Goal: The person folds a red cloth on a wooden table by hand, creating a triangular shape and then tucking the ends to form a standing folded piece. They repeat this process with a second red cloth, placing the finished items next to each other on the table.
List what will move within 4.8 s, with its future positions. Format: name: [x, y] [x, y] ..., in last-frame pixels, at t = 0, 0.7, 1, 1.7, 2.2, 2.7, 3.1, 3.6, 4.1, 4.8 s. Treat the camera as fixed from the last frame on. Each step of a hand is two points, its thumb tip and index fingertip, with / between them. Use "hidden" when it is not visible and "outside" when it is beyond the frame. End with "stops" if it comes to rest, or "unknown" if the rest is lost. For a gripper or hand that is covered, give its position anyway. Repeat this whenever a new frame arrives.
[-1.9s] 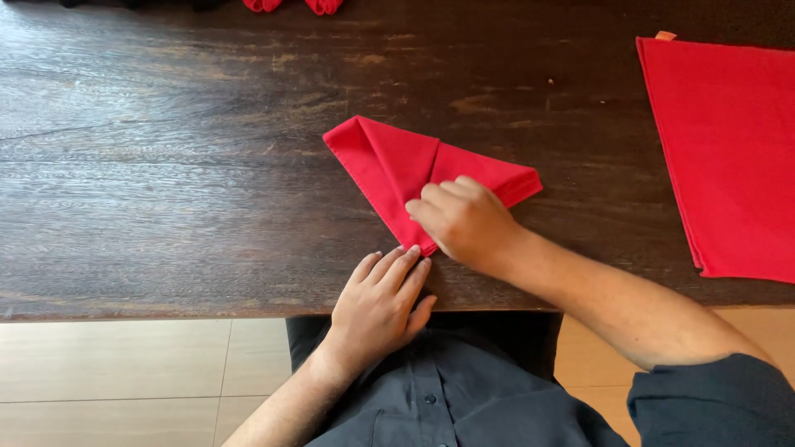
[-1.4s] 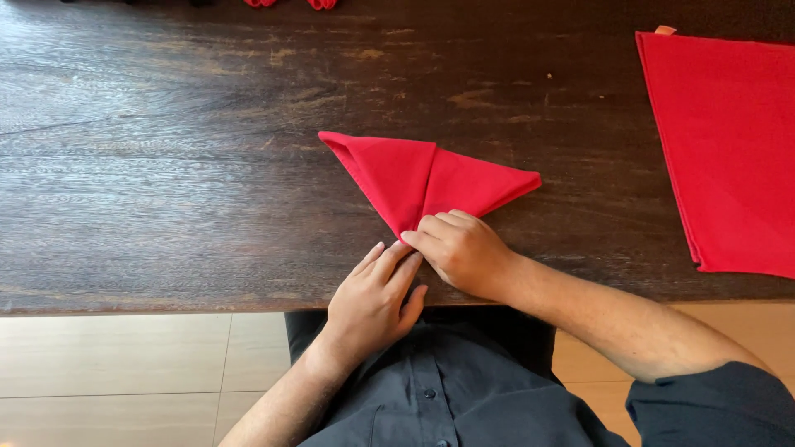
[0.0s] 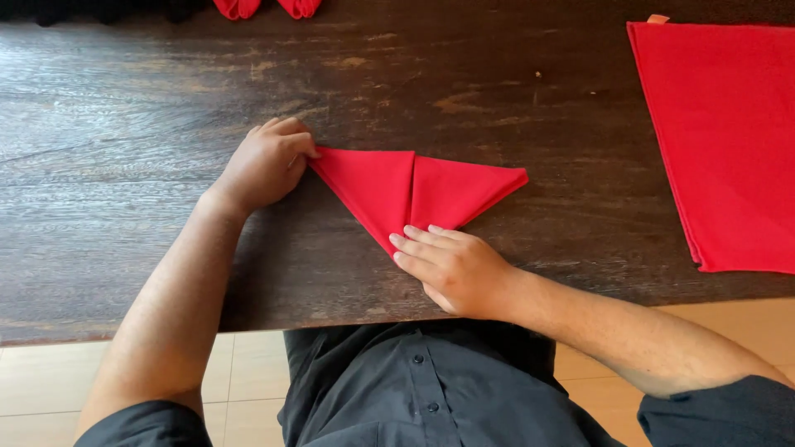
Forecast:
red cloth napkin: [410, 194] [406, 205] [419, 201] [426, 287] [506, 266] [433, 204] [436, 203] [423, 240] [427, 245] [428, 172]
left hand: [311, 157]/[313, 162] [401, 173]/[396, 135] [413, 194]/[404, 151] [395, 340]/[414, 319] [437, 195]/[466, 185] [389, 172]/[392, 165] [389, 175]/[395, 160] [382, 190]/[396, 175] [386, 194]/[392, 189] [356, 118]/[370, 103]
right hand: [421, 275]/[396, 259] [410, 206]/[411, 150] [452, 199]/[461, 152] [542, 305]/[525, 289] [472, 288]/[532, 200] [457, 180]/[449, 167] [466, 178]/[454, 161] [465, 233]/[438, 244] [472, 242]/[472, 259] [436, 197]/[454, 165]

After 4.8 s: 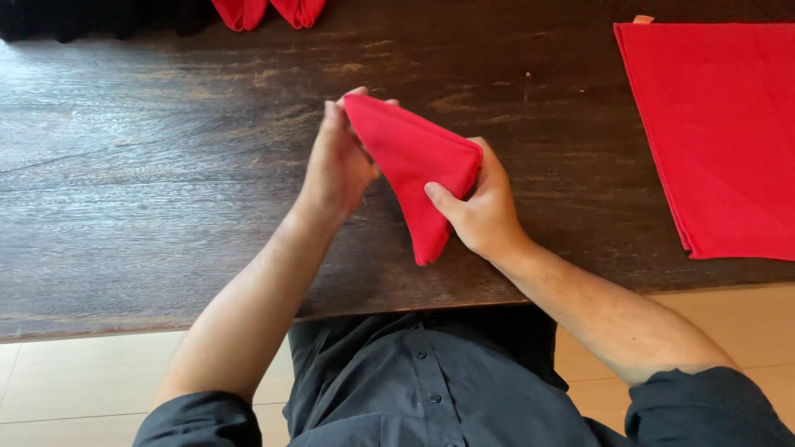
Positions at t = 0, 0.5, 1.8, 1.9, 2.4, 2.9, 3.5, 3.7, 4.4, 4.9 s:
red cloth napkin: [420, 161] [384, 142] [402, 149] [418, 132] [427, 179] [438, 176] stops
left hand: [350, 112]/[364, 98] [306, 100]/[336, 103] [268, 98]/[284, 66] [339, 114]/[313, 83] [435, 158]/[428, 133] [432, 160]/[433, 138] [420, 187]/[404, 143] [419, 191]/[405, 148] [417, 245]/[432, 218] [426, 255]/[434, 219]
right hand: [428, 185]/[444, 153] [396, 195]/[416, 171] [430, 215]/[433, 181] [433, 201]/[443, 163] [433, 184]/[432, 146] [457, 175]/[451, 139] [459, 192]/[465, 158] [459, 192]/[463, 159] [493, 226]/[476, 199] [458, 242]/[447, 222]

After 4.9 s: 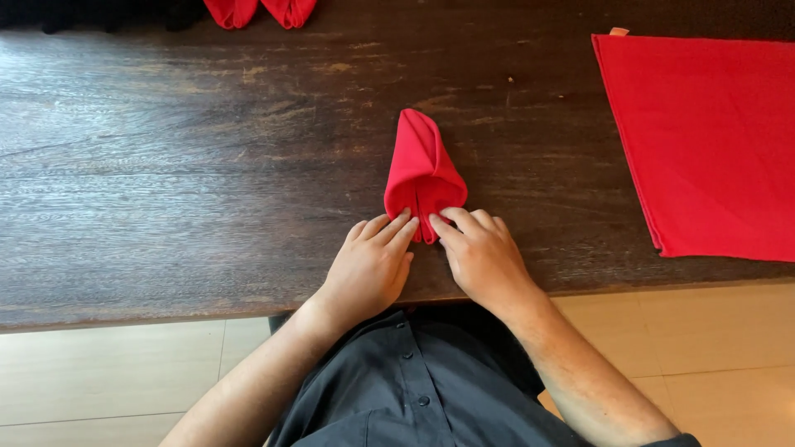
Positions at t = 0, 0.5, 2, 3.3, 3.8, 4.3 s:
red cloth napkin: [422, 174] [419, 175] outside outside outside outside
left hand: [409, 254]/[417, 218] [347, 238]/[373, 214] [333, 250]/[345, 231] [330, 209]/[340, 218] stops
right hand: [440, 241]/[429, 222] [411, 259]/[403, 218] [328, 26]/outside outside [376, 5]/outside outside

